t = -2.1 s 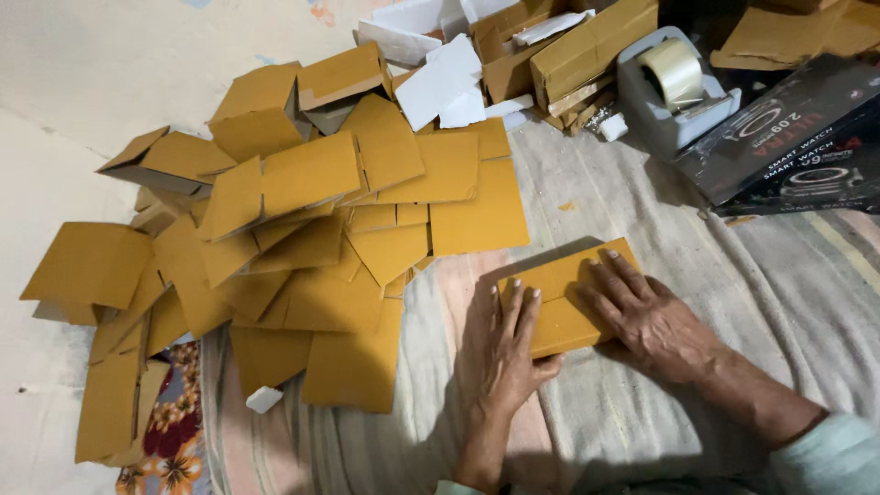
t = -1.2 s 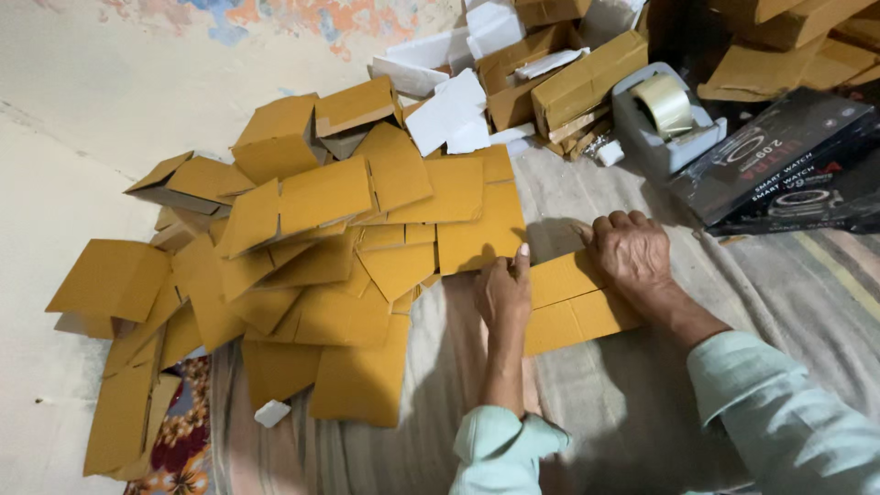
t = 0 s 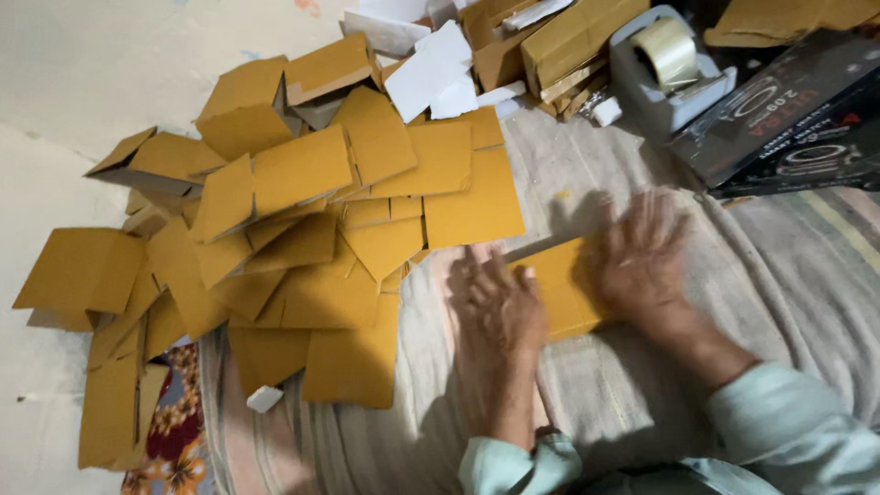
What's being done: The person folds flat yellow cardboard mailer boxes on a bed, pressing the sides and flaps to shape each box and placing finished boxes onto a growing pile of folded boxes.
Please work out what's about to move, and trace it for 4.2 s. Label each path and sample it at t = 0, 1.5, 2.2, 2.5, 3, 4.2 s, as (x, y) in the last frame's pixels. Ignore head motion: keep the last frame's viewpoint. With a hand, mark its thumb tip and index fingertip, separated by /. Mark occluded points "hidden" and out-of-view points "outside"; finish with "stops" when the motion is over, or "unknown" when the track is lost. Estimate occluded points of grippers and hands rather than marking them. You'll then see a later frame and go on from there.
yellow cardboard mailer box: (568, 286) (578, 290) (571, 277) (571, 281) (582, 287) (586, 286)
left hand: (527, 269)/(486, 248) (532, 255)/(528, 250) (574, 341)/(541, 279) (557, 325)/(526, 280) (555, 268)/(529, 255) (562, 272)/(524, 253)
right hand: (583, 249)/(606, 195) (577, 249)/(583, 239) (574, 336)/(569, 257) (593, 312)/(593, 240) (594, 270)/(596, 228) (587, 264)/(598, 229)

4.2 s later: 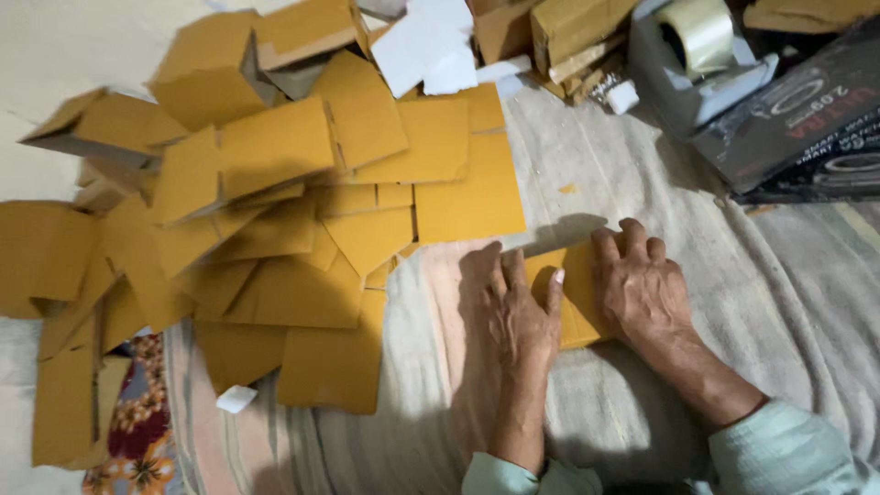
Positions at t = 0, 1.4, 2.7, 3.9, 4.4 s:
yellow cardboard mailer box: (470, 179) (470, 179) (470, 179) (491, 179) (598, 251)
left hand: (558, 276)/(516, 251) (530, 259)/(514, 244) (483, 294)/(489, 262) (482, 210)/(490, 203) (500, 309)/(504, 307)
right hand: (587, 269)/(601, 230) (583, 249)/(600, 231) (626, 263)/(648, 216) (598, 306)/(594, 287) (724, 204)/(735, 166)

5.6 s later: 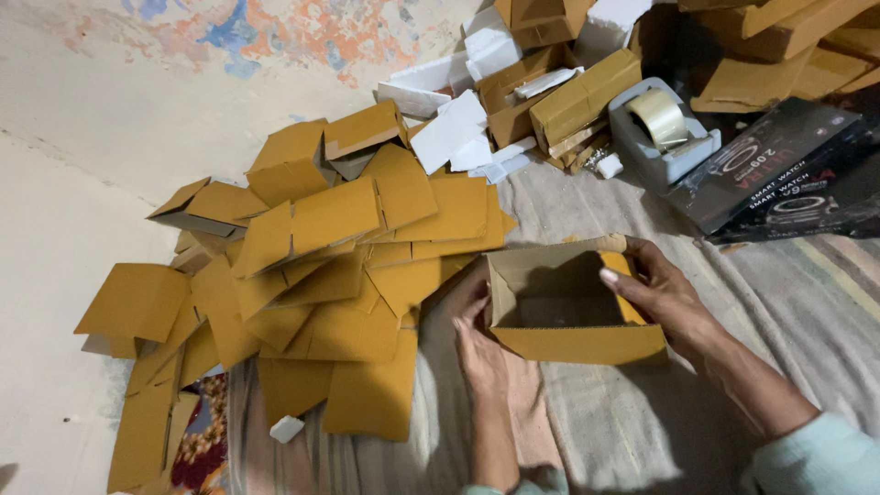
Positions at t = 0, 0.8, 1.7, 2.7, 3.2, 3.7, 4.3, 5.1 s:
left hand: (461, 319)/(481, 302) (517, 295)/(501, 261) (455, 304)/(515, 277) (515, 306)/(512, 277) (536, 310)/(508, 268) (557, 321)/(532, 282) (567, 272)/(549, 247) (537, 270)/(525, 272)
right hand: (608, 273)/(611, 251) (621, 255)/(611, 243) (636, 318)/(604, 278) (612, 295)/(609, 240) (610, 290)/(609, 234) (569, 310)/(571, 259) (600, 300)/(600, 245) (562, 296)/(566, 249)

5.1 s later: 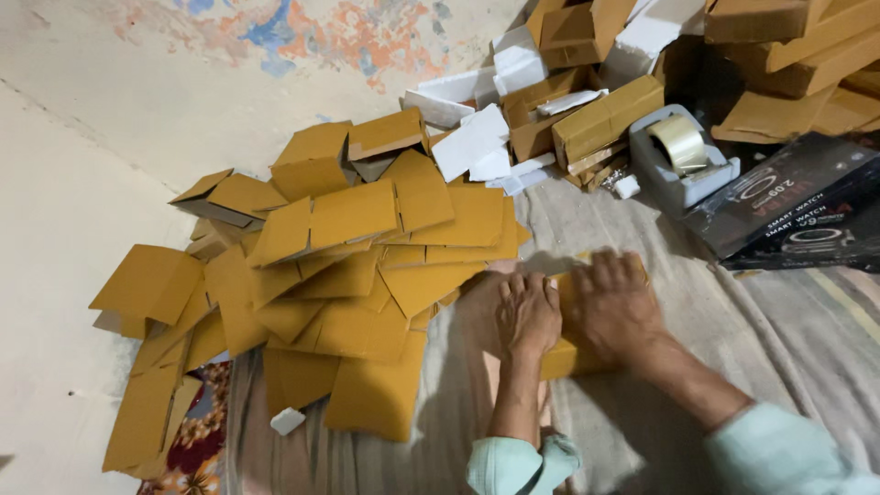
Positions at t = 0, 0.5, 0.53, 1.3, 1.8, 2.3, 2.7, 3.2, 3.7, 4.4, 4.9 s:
right hand: (574, 310)/(582, 265) (587, 289)/(593, 270) (577, 292)/(581, 275) (564, 287)/(577, 281) (557, 284)/(572, 278) (554, 289)/(570, 280) (555, 286)/(572, 282) (558, 291)/(573, 284) (600, 272)/(610, 249) (592, 284)/(601, 261) (593, 292)/(600, 274)

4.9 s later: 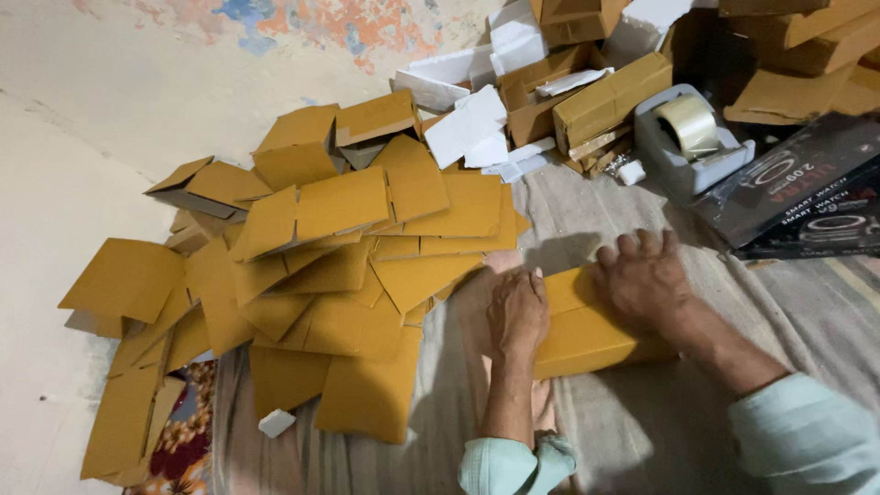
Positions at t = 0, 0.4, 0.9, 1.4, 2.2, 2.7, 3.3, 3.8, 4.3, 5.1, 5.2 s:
left hand: (536, 273)/(531, 283) (566, 276)/(558, 271) (617, 334)/(580, 274) (574, 379)/(537, 308) (582, 331)/(551, 309) (538, 300)/(510, 290) (553, 383)/(525, 328) (565, 441)/(525, 335) (535, 341)/(548, 330) (572, 366)/(541, 320) (564, 367)/(536, 320)
right hand: (596, 284)/(602, 265) (575, 274)/(587, 270) (599, 257)/(612, 247) (622, 368)/(625, 295) (642, 329)/(648, 292) (632, 291)/(636, 247) (649, 375)/(660, 264) (666, 410)/(656, 326) (639, 334)/(650, 296) (591, 345)/(598, 294) (562, 344)/(567, 295)

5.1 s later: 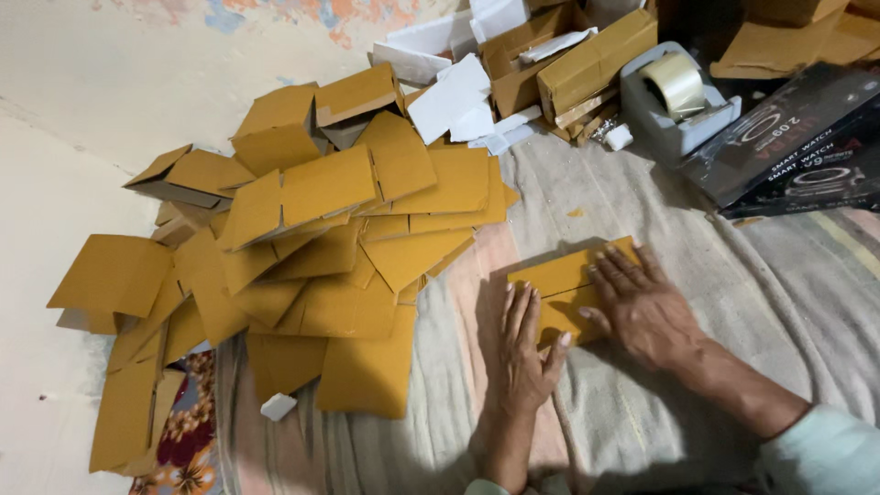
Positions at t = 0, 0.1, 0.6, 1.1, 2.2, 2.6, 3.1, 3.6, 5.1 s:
left hand: (563, 332)/(531, 290) (555, 335)/(526, 290) (530, 328)/(515, 297) (593, 255)/(581, 256) (550, 262)/(545, 269) (526, 255)/(527, 258) (513, 262)/(515, 269) (545, 252)/(543, 264) (513, 257)/(518, 269)
right hand: (581, 311)/(587, 261) (553, 313)/(557, 264) (586, 273)/(594, 230) (615, 263)/(619, 241) (583, 273)/(581, 254) (586, 271)/(591, 264) (567, 268)/(570, 263) (563, 265)/(572, 265) (592, 257)/(597, 256)

